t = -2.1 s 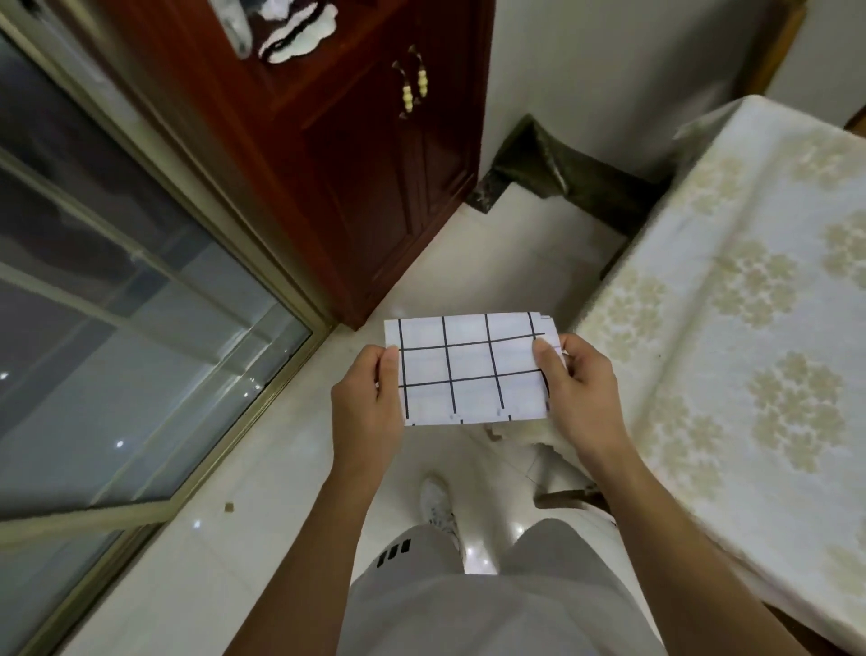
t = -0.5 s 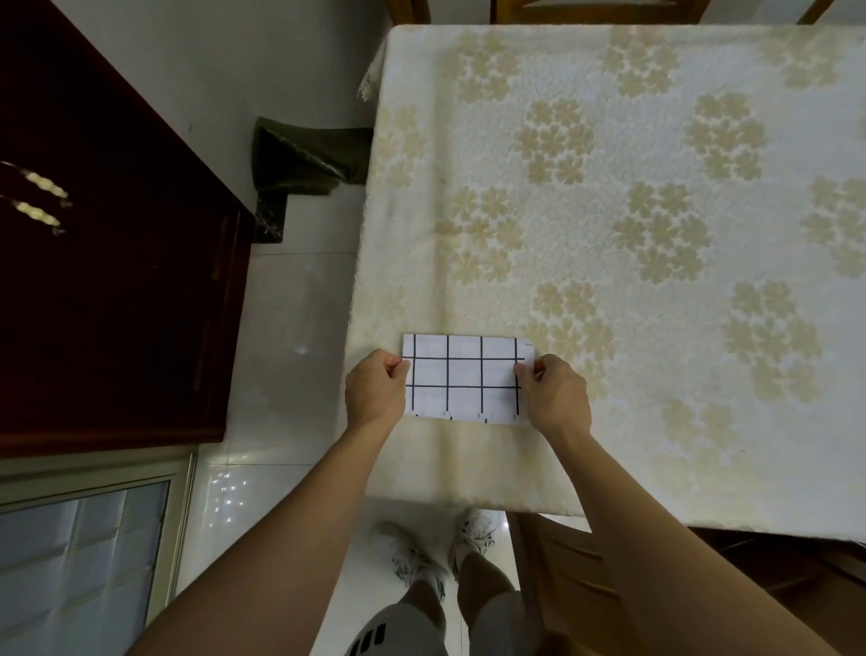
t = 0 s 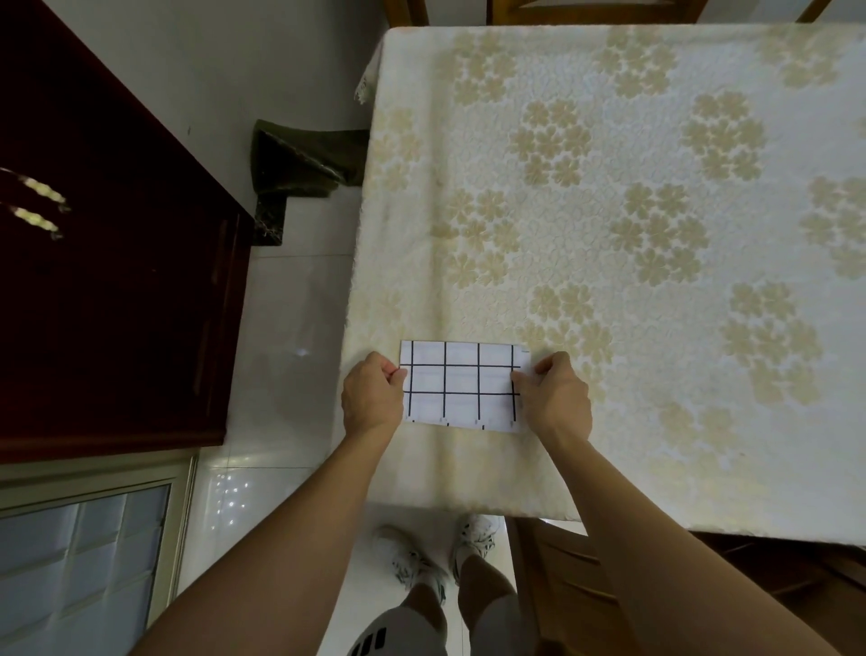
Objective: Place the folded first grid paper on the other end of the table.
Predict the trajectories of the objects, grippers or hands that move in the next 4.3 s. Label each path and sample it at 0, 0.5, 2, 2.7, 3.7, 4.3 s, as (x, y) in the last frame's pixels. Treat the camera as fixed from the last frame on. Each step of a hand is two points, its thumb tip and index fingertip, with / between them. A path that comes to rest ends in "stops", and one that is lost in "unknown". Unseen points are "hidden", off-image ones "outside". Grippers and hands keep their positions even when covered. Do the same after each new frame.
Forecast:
white grid paper: (463, 384) (466, 411) (466, 411) hidden hidden hidden
left hand: (395, 370)/(391, 378) (376, 353)/(377, 361) unknown
right hand: (518, 373)/(539, 374) (541, 354)/(555, 334) unknown

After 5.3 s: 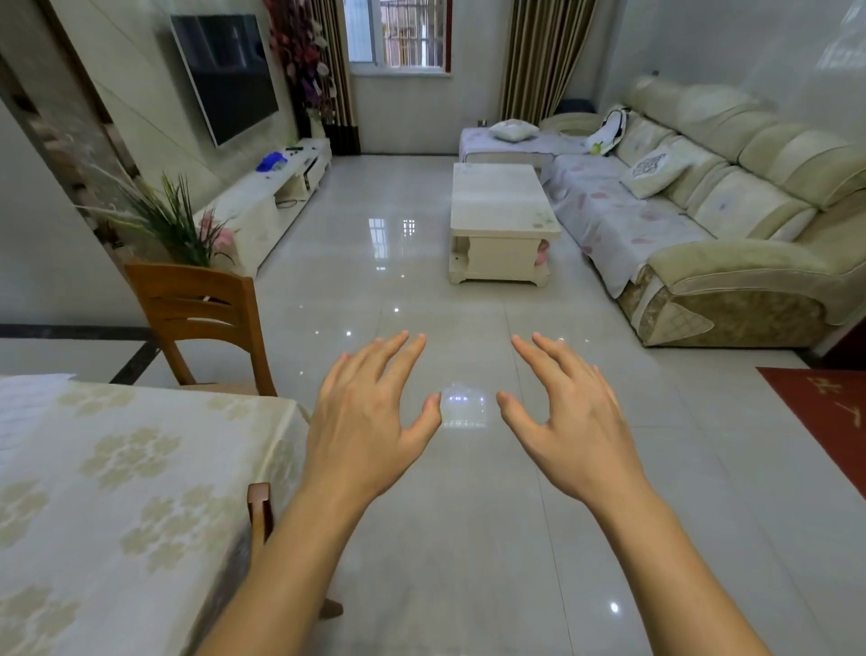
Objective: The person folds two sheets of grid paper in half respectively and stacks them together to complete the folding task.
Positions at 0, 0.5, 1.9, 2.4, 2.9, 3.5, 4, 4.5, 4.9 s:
left hand: (433, 395)/(417, 338) (474, 299)/(458, 267) (324, 195)/(306, 184) (309, 177)/(294, 169) (288, 155)/(271, 150) (217, 163)/(199, 161) (142, 162)/(122, 162) (83, 170)/(58, 169) (41, 174)/(13, 178)
right hand: (505, 396)/(515, 339) (524, 285)/(527, 259) (344, 200)/(340, 184) (324, 175)/(321, 167) (298, 149)/(288, 145) (229, 155)/(219, 154) (155, 156)/(144, 156) (91, 161)/(76, 162) (44, 167)/(25, 168)

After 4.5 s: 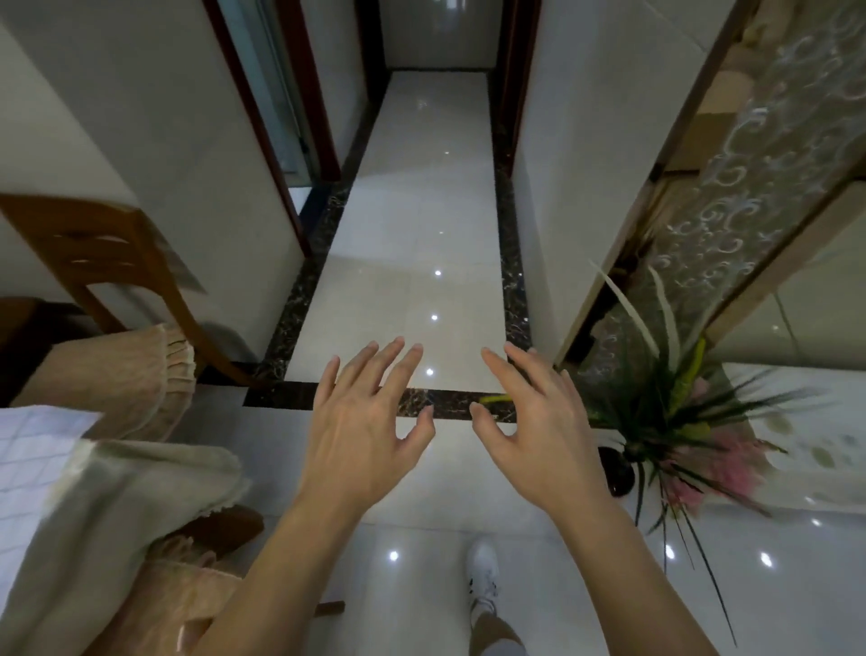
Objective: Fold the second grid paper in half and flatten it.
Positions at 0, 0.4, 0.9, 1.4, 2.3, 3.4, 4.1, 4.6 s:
white grid paper: (30, 480) (30, 480) (30, 480) (30, 480) (30, 480) outside outside outside
left hand: (425, 410)/(412, 353) (414, 317)/(388, 283) (278, 323)/(241, 300) (92, 359)/(49, 354) outside (27, 550)/outside (18, 552)/outside (38, 517)/outside
right hand: (477, 405)/(486, 355) (449, 301)/(447, 269) (297, 300)/(283, 268) (94, 327)/(65, 304) outside (44, 472)/outside (72, 465)/(26, 484) (72, 408)/outside

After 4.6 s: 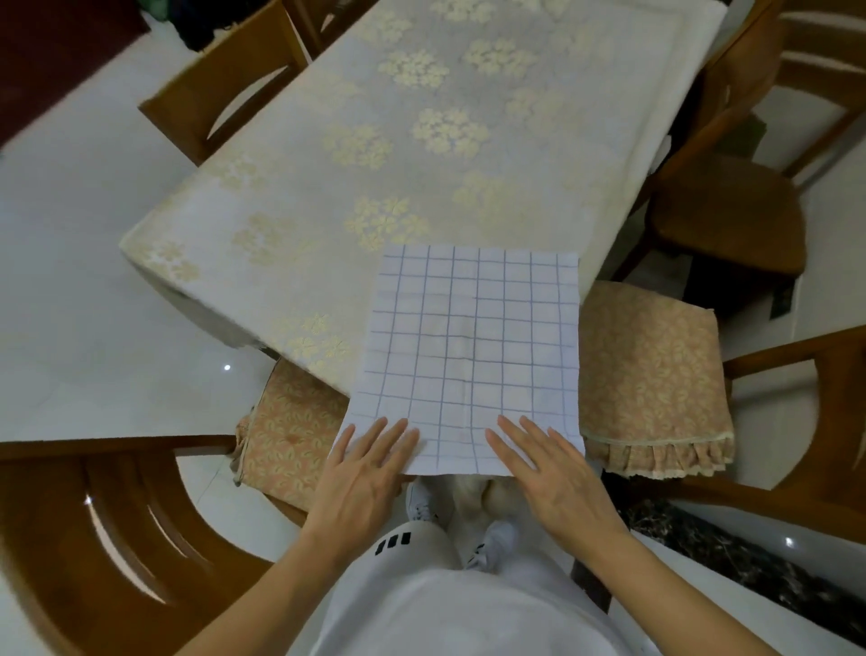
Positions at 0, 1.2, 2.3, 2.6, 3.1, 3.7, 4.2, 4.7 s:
white grid paper: (471, 354) (477, 331) (474, 328) (472, 327) (472, 316) (472, 321) (474, 318) (486, 320)
left hand: (396, 481)/(410, 436) (427, 256)/(437, 235) (436, 291)/(430, 262) (432, 292)/(426, 263) (452, 322)/(445, 286) (424, 338)/(407, 305) (411, 332)/(391, 300) (369, 332)/(351, 326)
right hand: (543, 480)/(498, 431) (530, 279)/(524, 268) (504, 277)/(517, 254) (503, 277)/(518, 252) (477, 306)/(493, 270) (504, 334)/(525, 303) (509, 321)/(525, 287) (421, 289)/(401, 278)

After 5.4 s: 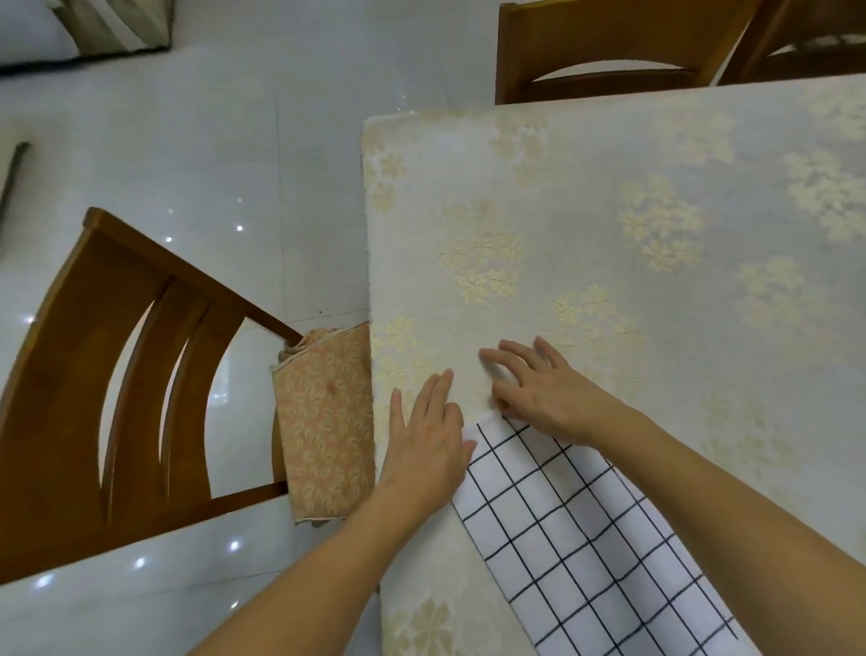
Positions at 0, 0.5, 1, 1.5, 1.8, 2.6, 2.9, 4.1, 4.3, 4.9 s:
white grid paper: (585, 544) (561, 514) (462, 415) (467, 424) (464, 441) (447, 442) (443, 440) (453, 437) (451, 436) (465, 449)
left hand: (469, 441)/(449, 428) (448, 399)/(449, 389) (398, 324)/(412, 291) (428, 488)/(443, 467) (415, 523)/(424, 504) (423, 432)/(402, 375) (420, 421)/(393, 365) (458, 464)/(440, 398) (457, 461)/(437, 395) (469, 426)/(494, 397)
right hand: (507, 405)/(511, 391) (493, 393)/(482, 373) (482, 304)/(468, 299) (512, 479)/(497, 450) (510, 532)/(496, 493) (461, 410)/(479, 359) (459, 410)/(479, 358) (461, 436)/(490, 385) (464, 439)/(498, 386) (532, 465)/(568, 425)

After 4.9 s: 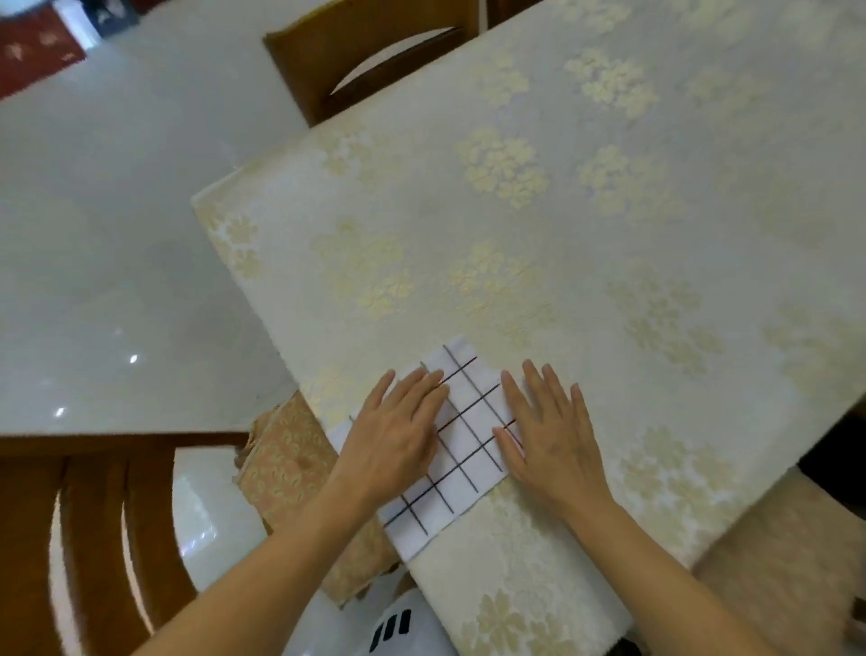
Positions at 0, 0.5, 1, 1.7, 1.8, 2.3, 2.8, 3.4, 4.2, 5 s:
white grid paper: (440, 449) (424, 445) (427, 434) (544, 382) (543, 391) (535, 396) stops
left hand: (432, 428)/(440, 389) (461, 370)/(484, 354) (476, 357)/(489, 346) (548, 323)/(554, 322) (544, 336)/(550, 333) (490, 431)/(499, 423) (523, 393)/(542, 356) (501, 387)/(506, 332) (466, 346)/(458, 332) (480, 352)/(470, 362)
right hand: (501, 427)/(512, 376) (512, 425)/(531, 412) (497, 403)/(512, 402) (597, 361)/(602, 359) (592, 381)/(597, 376) (544, 489)/(545, 469) (543, 401)/(570, 371) (546, 421)/(602, 396) (597, 451)/(628, 438) (582, 426)/(584, 438)

